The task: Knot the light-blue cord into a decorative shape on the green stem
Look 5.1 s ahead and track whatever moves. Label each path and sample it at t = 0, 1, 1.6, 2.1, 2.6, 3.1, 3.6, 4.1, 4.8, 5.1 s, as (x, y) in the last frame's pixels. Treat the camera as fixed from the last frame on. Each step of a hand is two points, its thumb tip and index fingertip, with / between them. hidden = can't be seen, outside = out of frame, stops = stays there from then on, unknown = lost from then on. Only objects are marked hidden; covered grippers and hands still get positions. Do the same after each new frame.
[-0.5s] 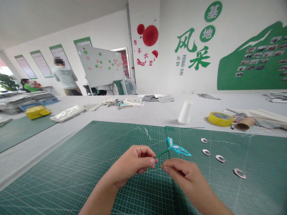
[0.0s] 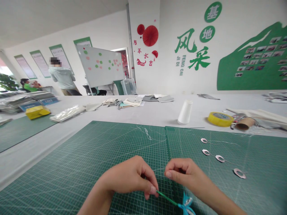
light-blue beaded flower on green stem: (182, 206) (172, 149) (182, 200) (170, 151) (185, 172) (180, 192) (168, 147) (187, 179) (159, 171) (170, 155)
left hand: (155, 193)/(160, 198) (154, 156)/(155, 163) (154, 186)/(160, 195) (152, 156)/(152, 166) (160, 171)/(163, 178) (154, 180)/(158, 191) (151, 155)/(152, 162) (159, 176)/(162, 185) (151, 172)/(154, 182) (151, 160)/(152, 167)
right hand: (164, 172)/(168, 180) (163, 170)/(160, 178) (166, 168)/(170, 179) (166, 169)/(162, 176) (164, 167)/(163, 177) (166, 168)/(170, 179) (165, 172)/(161, 180) (164, 169)/(162, 177) (165, 172)/(164, 182) (167, 169)/(163, 177)

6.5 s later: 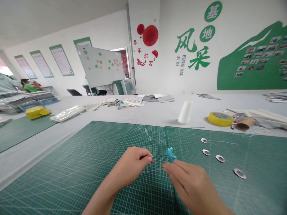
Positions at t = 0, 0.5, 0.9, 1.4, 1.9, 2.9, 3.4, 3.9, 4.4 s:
light-blue beaded flower on green stem: (170, 155) (175, 150) (188, 210) (169, 155) (168, 141) (149, 129) (144, 125) (143, 126) (147, 128)
thin green thread: hidden hidden hidden hidden hidden (180, 177) (185, 179) (189, 173) (190, 173)
left hand: (152, 158)/(152, 167) (155, 158)/(159, 166) (157, 194)/(162, 206) (150, 159)/(152, 167) (157, 150)/(161, 154) (144, 138)/(147, 144) (139, 135)/(141, 140) (138, 136)/(140, 141) (142, 138)/(144, 143)
right hand: (169, 168)/(164, 174) (167, 167)/(160, 172) (163, 173)/(165, 184) (167, 168)/(163, 172) (161, 167)/(160, 176) (176, 155)/(171, 154) (181, 152)/(178, 153) (186, 151)/(183, 149) (186, 148)/(183, 148)

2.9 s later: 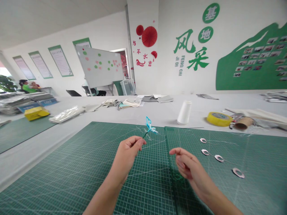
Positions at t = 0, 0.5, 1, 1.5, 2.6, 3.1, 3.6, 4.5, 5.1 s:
light-blue beaded flower on green stem: (148, 129) (144, 125) (142, 126) (146, 128) (146, 129) (145, 128) (144, 129) (141, 132) (152, 137)
thin green thread: (179, 176) (185, 178) (188, 172) (190, 172) (196, 171) (201, 176) (207, 176) (219, 172) (228, 170)
left hand: (144, 139)/(146, 144) (139, 136)/(141, 141) (138, 136)/(139, 141) (142, 138)/(143, 143) (141, 138)/(142, 144) (141, 139)/(142, 143) (139, 138)/(140, 144) (136, 140)/(136, 148) (146, 146)/(144, 156)
right hand: (175, 155)/(170, 154) (180, 152)/(177, 153) (185, 151)/(183, 149) (185, 148)/(182, 148) (192, 146)/(190, 143) (191, 147)/(189, 145) (195, 153)/(192, 151) unknown

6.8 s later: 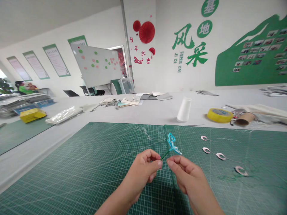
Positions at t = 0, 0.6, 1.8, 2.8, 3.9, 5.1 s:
light-blue beaded flower on green stem: (171, 148) (175, 152) (183, 208) (173, 152) (182, 196) (188, 182)
thin green thread: (238, 177) (237, 176) (238, 177) (240, 178) (242, 179) (244, 179)
left hand: (163, 162)/(160, 161) (162, 160)/(162, 163) (157, 197)/(162, 202) (159, 160)/(158, 163) (158, 184)/(162, 193) (165, 182)/(165, 185)
right hand: (167, 158)/(166, 165) (165, 161)/(165, 168) (165, 189)/(168, 197) (164, 169)/(162, 178) (172, 178)/(173, 187) (164, 173)/(166, 182)

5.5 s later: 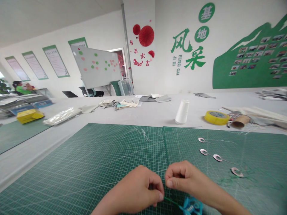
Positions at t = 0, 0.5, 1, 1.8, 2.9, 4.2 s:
light-blue beaded flower on green stem: (187, 207) (172, 161) (168, 154) (189, 195) (168, 154) (181, 205)
left hand: (159, 198)/(162, 206) (153, 170)/(156, 177) (154, 162)/(155, 169) (164, 191)/(165, 195) (154, 162)/(155, 170) (156, 195)/(159, 203)
right hand: (165, 183)/(169, 191) (167, 170)/(164, 178) (166, 173)/(163, 182) (162, 181)/(167, 187) (167, 175)/(160, 180) (165, 181)/(166, 188)

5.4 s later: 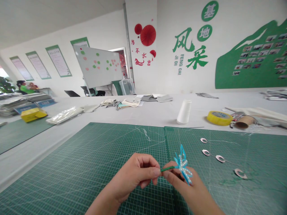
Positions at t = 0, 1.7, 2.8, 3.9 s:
light-blue beaded flower on green stem: (180, 167) (172, 153) (179, 203) (170, 154)
left hand: (162, 171)/(160, 176) (159, 163)/(157, 168) (154, 185)/(156, 194) (155, 162)/(157, 169)
right hand: (163, 172)/(164, 184) (168, 173)/(163, 181) (167, 181)/(168, 192) (168, 172)/(166, 183)

